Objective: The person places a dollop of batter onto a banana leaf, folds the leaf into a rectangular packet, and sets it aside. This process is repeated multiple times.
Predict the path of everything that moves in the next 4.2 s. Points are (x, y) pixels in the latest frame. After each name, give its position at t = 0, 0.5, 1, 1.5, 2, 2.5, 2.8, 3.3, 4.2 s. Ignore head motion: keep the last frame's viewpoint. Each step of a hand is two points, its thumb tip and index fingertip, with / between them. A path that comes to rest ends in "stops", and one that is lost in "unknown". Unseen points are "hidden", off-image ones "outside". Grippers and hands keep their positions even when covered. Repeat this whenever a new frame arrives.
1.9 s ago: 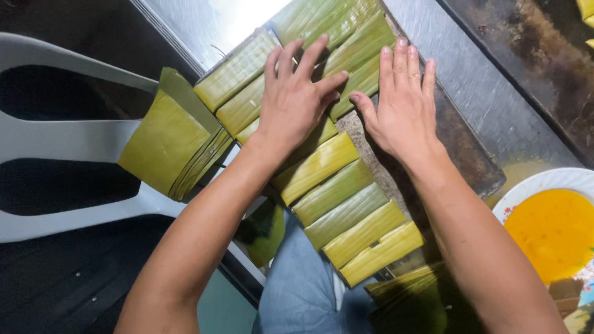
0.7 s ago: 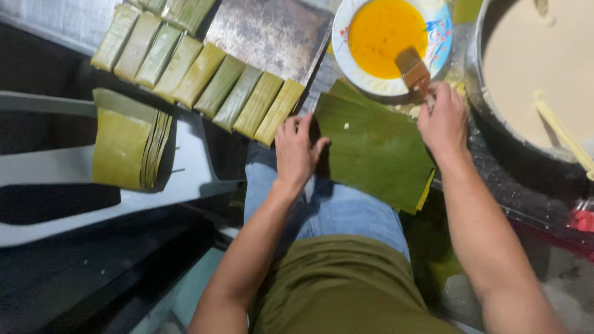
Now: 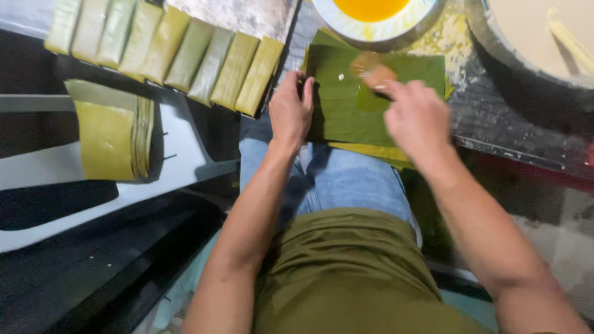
wooden pastry brush: (375, 74) (427, 15) (449, 24) stops
pale yellow plastic ladle: (571, 45) (571, 45) outside (539, 45) (424, 102) outside stops
dark green banana leaf: (373, 100) (373, 100) (395, 93) (385, 104) (388, 92) (378, 102) (366, 101) (363, 108) (378, 102)
left hand: (311, 79)/(303, 77) (317, 77)/(310, 74) (352, 68)/(362, 54) (332, 65)/(324, 64) (339, 63)/(324, 67) (350, 58)/(353, 52) (337, 69)/(343, 63) (326, 130)/(339, 103) (365, 97)/(385, 81)
right hand: (397, 115)/(391, 96) (440, 64)/(440, 50) outside (544, 73)/(553, 57) (432, 124)/(438, 117) (466, 82)/(460, 69) (428, 84)/(429, 86) (393, 146)/(396, 126) (410, 113)/(426, 94)

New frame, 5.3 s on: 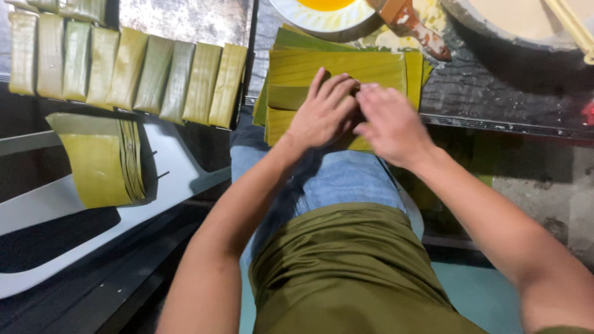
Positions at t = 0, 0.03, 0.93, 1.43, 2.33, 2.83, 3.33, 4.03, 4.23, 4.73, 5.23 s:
wooden pastry brush: (401, 14) (401, 14) (401, 14) (401, 14) (401, 14) (401, 14) (401, 14) (341, 23) (354, 106) (374, 29) (412, 9)
pale yellow plastic ladle: (568, 24) (568, 24) (568, 24) (568, 24) (568, 24) (568, 24) (568, 24) (568, 24) (568, 24) (568, 24) outside
dark green banana leaf: (336, 99) (336, 99) (341, 103) (337, 104) outside (129, 8) stops
yellow-green banana leaf: (336, 74) (336, 74) (336, 74) (336, 74) (336, 74) (336, 74) (336, 74) (336, 74) (336, 74) (337, 117) (389, 96)
left hand: (346, 116)/(350, 100) (344, 114)/(348, 98) (309, 93)/(310, 73) (310, 121)/(319, 102) (132, 11)/outside (132, 20)/outside (236, 70)/(212, 39) (282, 99)/(276, 89) (284, 97)/(277, 87) (287, 102)/(284, 88) (321, 91)/(320, 84)
right hand: (359, 126)/(362, 95) (353, 135)/(357, 99) (347, 139)/(348, 102) (351, 137)/(349, 101) outside (145, 16)/outside (266, 16)/outside (370, 52)/(371, 42) (383, 106)/(378, 100) (414, 58)/(413, 44) (587, 3)/outside

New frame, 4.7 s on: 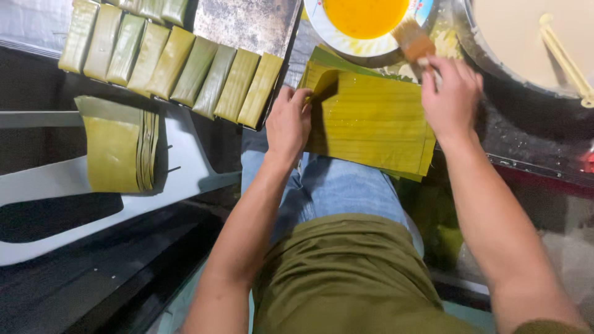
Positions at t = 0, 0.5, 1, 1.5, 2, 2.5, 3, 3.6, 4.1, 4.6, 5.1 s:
wooden pastry brush: (417, 45) (469, 29) stops
pale yellow plastic ladle: (566, 60) (558, 35) (541, 35) (413, 123) (555, 55) (576, 70) stops
yellow-green banana leaf: (368, 121) (406, 111) (383, 117) (383, 116) (372, 121) (371, 118) (373, 118) (365, 114) (359, 112) stops
left hand: (310, 105)/(309, 92) (350, 97)/(351, 90) (332, 91)/(325, 86) (333, 87)/(326, 85) (336, 86)/(341, 77) (331, 118)/(337, 111) (338, 136)/(339, 125) (384, 138)/(406, 121) (380, 143)/(399, 126) (370, 127)/(375, 104) (336, 98)/(326, 90)
right hand: (432, 79)/(432, 67) (582, 51)/(586, 45) (567, 62)/(568, 52) (427, 141)/(431, 135) (520, 99)/(509, 88) (408, 135)/(411, 135) (404, 137)/(406, 134) (410, 120)/(423, 106) (403, 109)/(404, 110) (379, 146)/(386, 114) (374, 148)/(385, 112)

